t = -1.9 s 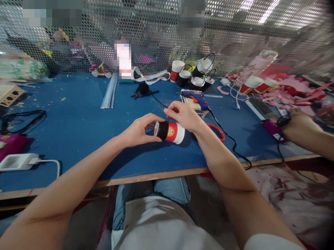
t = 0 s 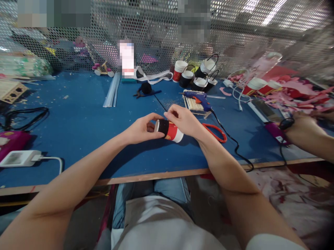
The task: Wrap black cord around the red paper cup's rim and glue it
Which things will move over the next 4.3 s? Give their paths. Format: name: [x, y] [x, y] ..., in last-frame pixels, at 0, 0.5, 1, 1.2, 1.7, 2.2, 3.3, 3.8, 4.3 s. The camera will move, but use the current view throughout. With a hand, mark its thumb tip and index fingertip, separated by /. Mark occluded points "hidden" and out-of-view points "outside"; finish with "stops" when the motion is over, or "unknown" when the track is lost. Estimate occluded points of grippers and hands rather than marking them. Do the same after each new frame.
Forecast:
red and white paper cup: [170, 131] [171, 136] [169, 131] [167, 129] [165, 124] [166, 113] stops
blue hot glue gun: [199, 98] [199, 98] [199, 98] [200, 97] [206, 87] [194, 96] [187, 111] stops
black cord: [161, 104] [158, 105] [150, 106] stops
left hand: [164, 135]/[164, 122] [162, 142]/[172, 124] [161, 138]/[166, 122] [161, 137]/[164, 120] [156, 131]/[162, 117] [160, 119]/[163, 107] [160, 124]/[161, 109] stops
right hand: [164, 113]/[171, 118] [161, 113]/[167, 119] [207, 87]/[210, 91] [201, 105]/[201, 105] [196, 99]/[201, 103] [186, 108]/[189, 111] [183, 118]/[184, 119] [184, 119]/[187, 121] [184, 118]/[187, 121]

